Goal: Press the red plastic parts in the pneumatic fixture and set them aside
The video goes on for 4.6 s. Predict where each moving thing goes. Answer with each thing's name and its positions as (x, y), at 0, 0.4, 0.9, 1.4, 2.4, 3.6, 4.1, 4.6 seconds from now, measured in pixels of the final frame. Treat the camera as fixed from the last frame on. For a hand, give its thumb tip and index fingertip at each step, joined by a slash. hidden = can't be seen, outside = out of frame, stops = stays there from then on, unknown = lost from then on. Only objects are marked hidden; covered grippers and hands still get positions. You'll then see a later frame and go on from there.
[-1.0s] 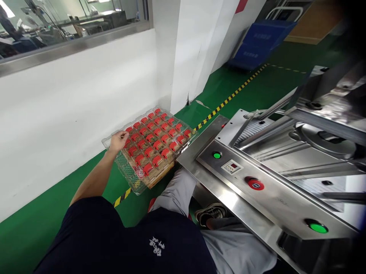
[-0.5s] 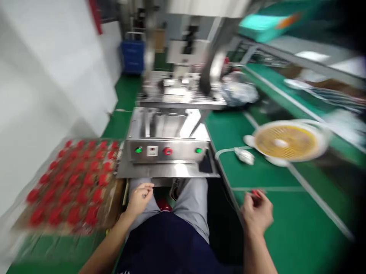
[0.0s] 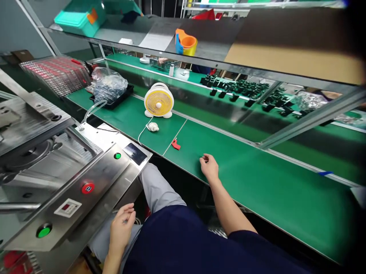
red plastic part with metal pin: (176, 145) (172, 145) (125, 178) (93, 207) outside outside stops
left hand: (135, 212)/(134, 222) (134, 215)/(130, 205) (121, 208)/(118, 194) (99, 216)/(91, 204) outside (61, 228)/(40, 239) (93, 253)/(97, 247) (107, 241)/(110, 258)
right hand: (201, 157)/(201, 154) (171, 148)/(172, 144) (131, 184)/(129, 177) (104, 216)/(91, 213) (129, 190)/(124, 182) (123, 162)/(126, 155) unknown

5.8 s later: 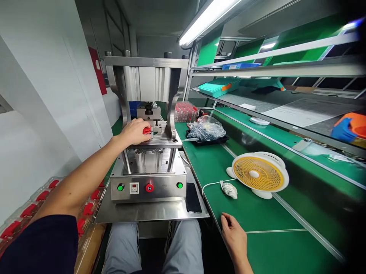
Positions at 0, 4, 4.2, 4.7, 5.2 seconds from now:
red plastic part with metal pin: (147, 131) outside hidden hidden hidden
left hand: (150, 135)/(148, 130) (137, 245)/(133, 253) (138, 239)/(136, 248) (146, 234)/(142, 242) (147, 234)/(144, 243)

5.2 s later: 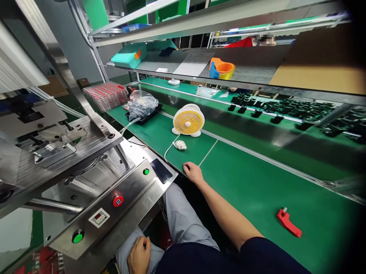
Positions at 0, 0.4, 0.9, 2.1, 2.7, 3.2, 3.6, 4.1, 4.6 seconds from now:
red plastic part with metal pin: (288, 223) hidden hidden (283, 208) (213, 170) (205, 173) (168, 195) (140, 215) (97, 206)
red plastic part with metal pin: hidden hidden hidden hidden (217, 168) (225, 172) stops
left hand: (145, 238)/(147, 248) (147, 240)/(147, 246) (103, 255)/(109, 257) (175, 230)/(170, 233) (164, 239)/(161, 242) (164, 231)/(162, 238) (160, 212)/(159, 199) (143, 223)/(138, 208) (101, 219)/(91, 205)
right hand: (184, 166)/(181, 166) (184, 167)/(182, 168) (176, 169)/(175, 169) (270, 208)/(285, 205) (209, 173)/(213, 170) (201, 176)/(204, 171) (169, 200)/(168, 192) (142, 221)/(137, 210) (137, 229)/(132, 205)

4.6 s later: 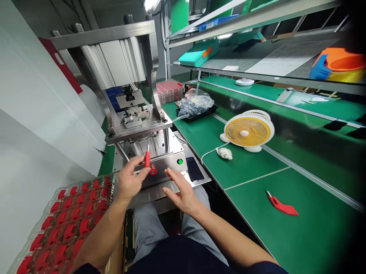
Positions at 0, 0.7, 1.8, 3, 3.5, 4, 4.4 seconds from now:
red plastic part with metal pin: (148, 159) (131, 118) stops
left hand: (148, 167)/(144, 158) (134, 119)/(133, 118) (126, 179)/(118, 175) (129, 182)/(115, 180) stops
right hand: (165, 188)/(168, 169) (182, 185)/(180, 174) (182, 161)/(185, 153) (227, 171)/(226, 170) stops

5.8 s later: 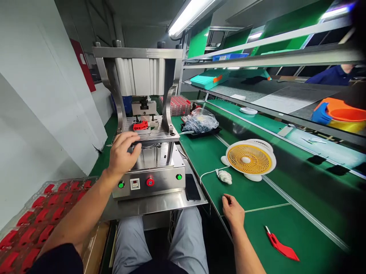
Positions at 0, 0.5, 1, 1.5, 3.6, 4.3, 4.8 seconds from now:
red plastic part with metal pin: (141, 126) (143, 122) (142, 122) (144, 123) outside hidden hidden
left hand: (138, 143)/(140, 138) (146, 126)/(142, 122) (148, 127)/(141, 122) (148, 128)/(144, 123) outside unknown

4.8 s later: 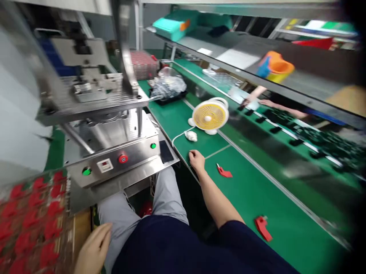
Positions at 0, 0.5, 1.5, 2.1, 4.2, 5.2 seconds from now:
red plastic part with metal pin: (224, 173) (224, 173) (224, 173) (224, 173) (225, 169) (212, 169)
crumpled white cloth: (191, 136) (190, 134) (171, 168) (186, 157) (193, 135) (193, 135)
left hand: (108, 236)/(111, 229) (143, 205)/(145, 203) (163, 171)/(162, 171) (153, 186)/(149, 184) (132, 195)/(134, 193) (148, 195)/(152, 189)
right hand: (191, 152)/(189, 151) (188, 136)/(192, 129) (169, 176)/(175, 159) (183, 159)/(187, 152) (227, 171)/(228, 166) (205, 168)/(206, 171)

